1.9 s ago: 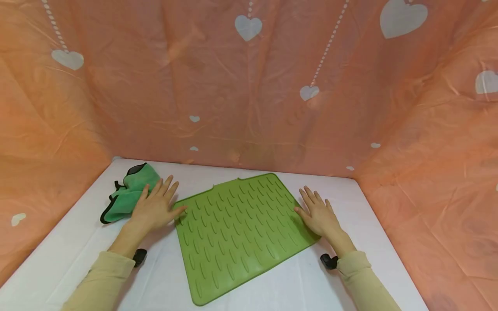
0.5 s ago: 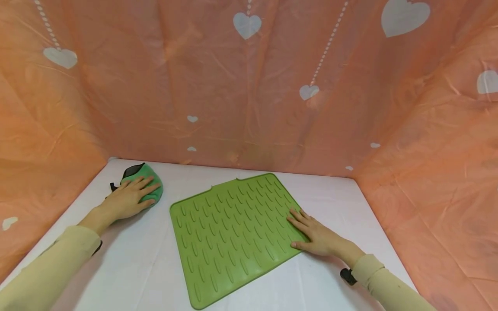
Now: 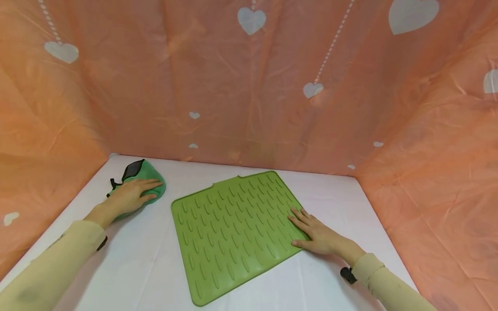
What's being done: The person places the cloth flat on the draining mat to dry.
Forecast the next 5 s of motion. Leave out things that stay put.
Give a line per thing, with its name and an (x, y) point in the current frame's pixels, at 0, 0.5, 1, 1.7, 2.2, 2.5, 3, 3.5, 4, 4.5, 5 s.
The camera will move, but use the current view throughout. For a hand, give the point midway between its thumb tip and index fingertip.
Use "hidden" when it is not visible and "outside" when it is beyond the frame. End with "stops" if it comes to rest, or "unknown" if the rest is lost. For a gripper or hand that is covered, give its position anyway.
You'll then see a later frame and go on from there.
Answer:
green cloth with black trim: (139, 185) (140, 188) (147, 190) (195, 193) (236, 212) (248, 222) (247, 226) (246, 230) (246, 230) (245, 229) (247, 225)
left hand: (156, 191) (156, 185) (166, 173) (212, 177) (254, 200) (268, 223) (262, 239) (256, 224) (225, 203) (224, 213) (223, 205)

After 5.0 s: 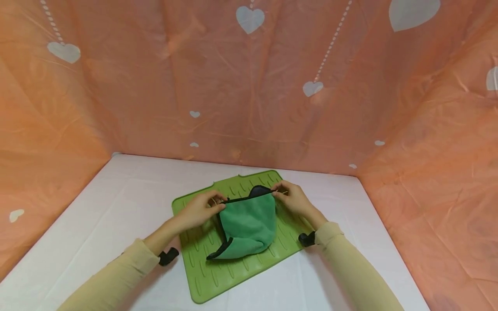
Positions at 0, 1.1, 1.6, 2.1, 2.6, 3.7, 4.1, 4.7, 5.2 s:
green cloth with black trim: (247, 225) (229, 227) (230, 224) (231, 225) (234, 217) (229, 212) stops
left hand: (223, 204) (195, 204) (194, 215) (198, 221) (195, 207) (191, 202) (191, 201) (204, 212) (229, 251)
right hand: (269, 192) (244, 191) (257, 187) (255, 189) (272, 178) (260, 178) (259, 177) (270, 188) (259, 213)

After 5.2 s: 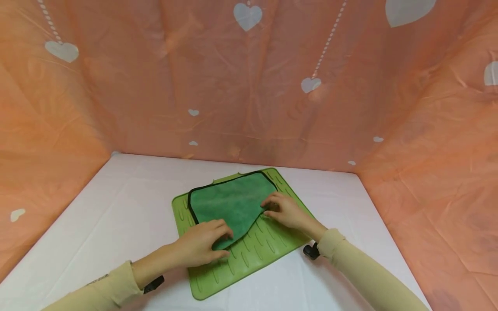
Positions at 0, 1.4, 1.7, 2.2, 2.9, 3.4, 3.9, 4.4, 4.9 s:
green cloth with black trim: (230, 206) (221, 196) (221, 196) (222, 195) (221, 194) (220, 193) (225, 194) (233, 196) (240, 209)
left hand: (228, 248) (193, 199) (189, 198) (189, 207) (187, 202) (188, 200) (194, 202) (218, 220) (238, 248)
right hand: (259, 211) (237, 182) (242, 179) (239, 199) (230, 204) (233, 200) (249, 191) (273, 195) (291, 212)

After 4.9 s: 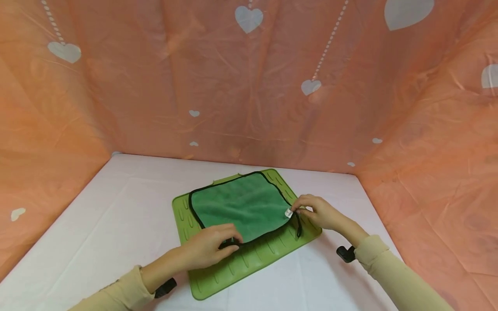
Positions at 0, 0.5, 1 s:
green cloth with black trim: (240, 209) (242, 220) (243, 220)
left hand: (238, 248) (236, 276) (234, 267)
right hand: (290, 213) (288, 232) (290, 231)

